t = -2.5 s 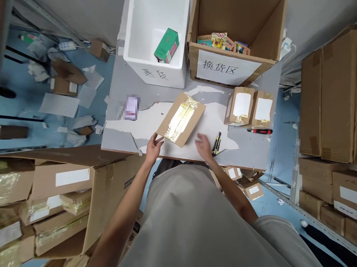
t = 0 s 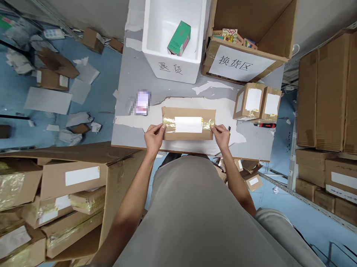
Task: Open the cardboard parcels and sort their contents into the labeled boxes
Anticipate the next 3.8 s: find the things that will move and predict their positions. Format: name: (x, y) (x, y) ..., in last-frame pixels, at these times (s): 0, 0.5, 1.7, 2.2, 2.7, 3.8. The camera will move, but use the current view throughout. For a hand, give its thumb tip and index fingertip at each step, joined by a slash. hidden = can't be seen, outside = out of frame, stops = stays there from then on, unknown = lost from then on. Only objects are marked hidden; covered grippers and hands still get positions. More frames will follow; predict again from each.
long taped cardboard parcel: (189, 124) (189, 129) (194, 126) (211, 125) (200, 122) (182, 120)
left hand: (165, 126)/(164, 124) (166, 136)/(166, 134) (176, 131)/(175, 131) (217, 154)/(219, 140) (188, 134)/(182, 125) (163, 128)/(159, 127)
right hand: (211, 126)/(210, 127) (213, 134)/(211, 133) (214, 131)/(211, 133) (229, 131)/(224, 137) (219, 131)/(214, 135) (200, 138)/(200, 131)

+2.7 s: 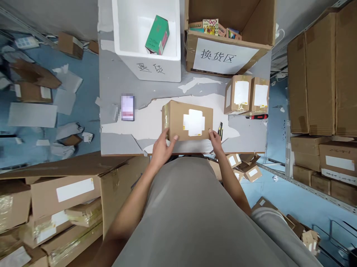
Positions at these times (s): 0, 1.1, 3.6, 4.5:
long taped cardboard parcel: (188, 122) (170, 122) (176, 129) (176, 128)
small cardboard parcel with white label: (238, 94) (238, 94) (212, 86) (212, 87)
small cardboard parcel with white label: (259, 96) (259, 96) (234, 88) (234, 87)
yellow and black utility knife: (220, 131) (220, 131) (220, 131) (204, 129)
left hand: (176, 136)/(170, 128) (151, 132)/(148, 132) (208, 104)/(201, 95) (155, 135)/(154, 127)
right hand: (210, 129)/(206, 133) (191, 138)/(190, 131) (232, 103)/(234, 102) (201, 125)/(202, 126)

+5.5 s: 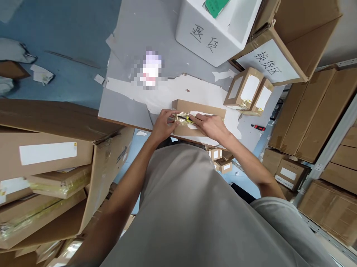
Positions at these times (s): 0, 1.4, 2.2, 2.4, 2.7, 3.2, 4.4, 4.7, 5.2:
long taped cardboard parcel: (198, 121) (198, 119) (199, 121) (199, 122) (192, 122) (194, 122) (219, 125) stops
yellow and black utility knife: (189, 119) (227, 124) (237, 129) (237, 131) (247, 126) (230, 132) (222, 133) (212, 135) (206, 136)
left hand: (179, 122)/(179, 113) (178, 120)/(176, 111) (183, 120)/(179, 112) (183, 121)/(179, 113) (175, 119)/(170, 110) (166, 115)/(162, 109) (204, 113)/(201, 108) (208, 114)/(202, 109) (203, 114)/(202, 109)
right hand: (195, 122)/(188, 116) (232, 127)/(224, 125) (237, 131)/(229, 129) (237, 133)/(229, 130) (240, 128)/(236, 125) (219, 128)/(218, 129) (217, 139)/(217, 126) (208, 141)/(208, 127) (206, 145)/(205, 130)

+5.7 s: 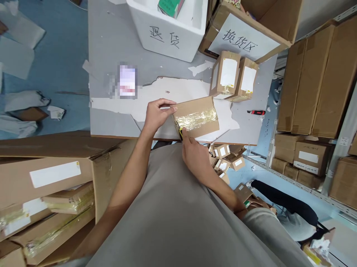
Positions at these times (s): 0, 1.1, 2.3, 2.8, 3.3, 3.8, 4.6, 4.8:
yellow and black utility knife: (181, 132) (182, 132) (177, 126) (178, 131) (182, 140) (226, 117) (216, 117) (217, 118)
left hand: (177, 109)/(175, 105) (180, 109)/(174, 106) (178, 110)/(175, 108) (177, 110)/(175, 108) (179, 107)/(174, 108) (183, 119)/(168, 105) (193, 118)/(182, 107) (194, 118)/(182, 108)
right hand: (187, 145)/(183, 128) (189, 145)/(185, 129) (182, 141)/(180, 126) (187, 148)/(182, 131) (191, 152)/(184, 137) (226, 123)/(227, 109) (220, 127)/(216, 114) (221, 128)/(218, 114)

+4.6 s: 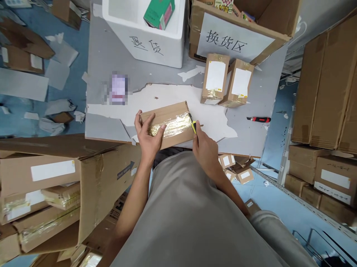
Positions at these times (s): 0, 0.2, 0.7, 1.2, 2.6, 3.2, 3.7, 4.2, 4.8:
long taped cardboard parcel: (169, 126) (169, 126) (169, 127) (172, 126) (192, 129) (190, 130) (188, 130) (190, 129) (195, 131)
yellow and black utility knife: (193, 125) (194, 127) (194, 122) (198, 130) hidden (180, 131) (174, 131) (173, 131) (185, 132)
left hand: (166, 126)/(155, 114) (166, 126)/(156, 115) (167, 126)/(158, 115) (168, 125)/(160, 115) (166, 126)/(166, 121) (172, 135)/(170, 124) (172, 135)/(171, 124) (171, 133)/(170, 124) (174, 132)/(173, 124)
right hand: (196, 138)/(195, 122) (197, 138)/(197, 122) (200, 138)/(196, 117) (202, 146)/(201, 129) unknown

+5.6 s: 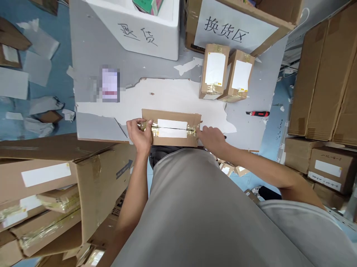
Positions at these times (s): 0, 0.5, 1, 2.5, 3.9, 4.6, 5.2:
long taped cardboard parcel: (171, 128) (172, 128) (160, 126) (197, 126) (191, 125) (196, 124) (195, 125)
yellow and black utility knife: (197, 132) (201, 133) (211, 125) (196, 132) (176, 136) (181, 143) (177, 135)
left hand: (151, 121)/(145, 121) (151, 120)/(146, 121) (132, 119)/(125, 118) (176, 116)/(173, 112) (174, 117)/(175, 116) (173, 115)/(173, 115) (174, 112)/(170, 113)
right hand: (205, 136)/(197, 131) (214, 138)/(207, 133) (203, 121)/(204, 126) (195, 138)/(196, 124) (176, 149)/(182, 132) (183, 150)/(185, 134) (184, 148)/(180, 134)

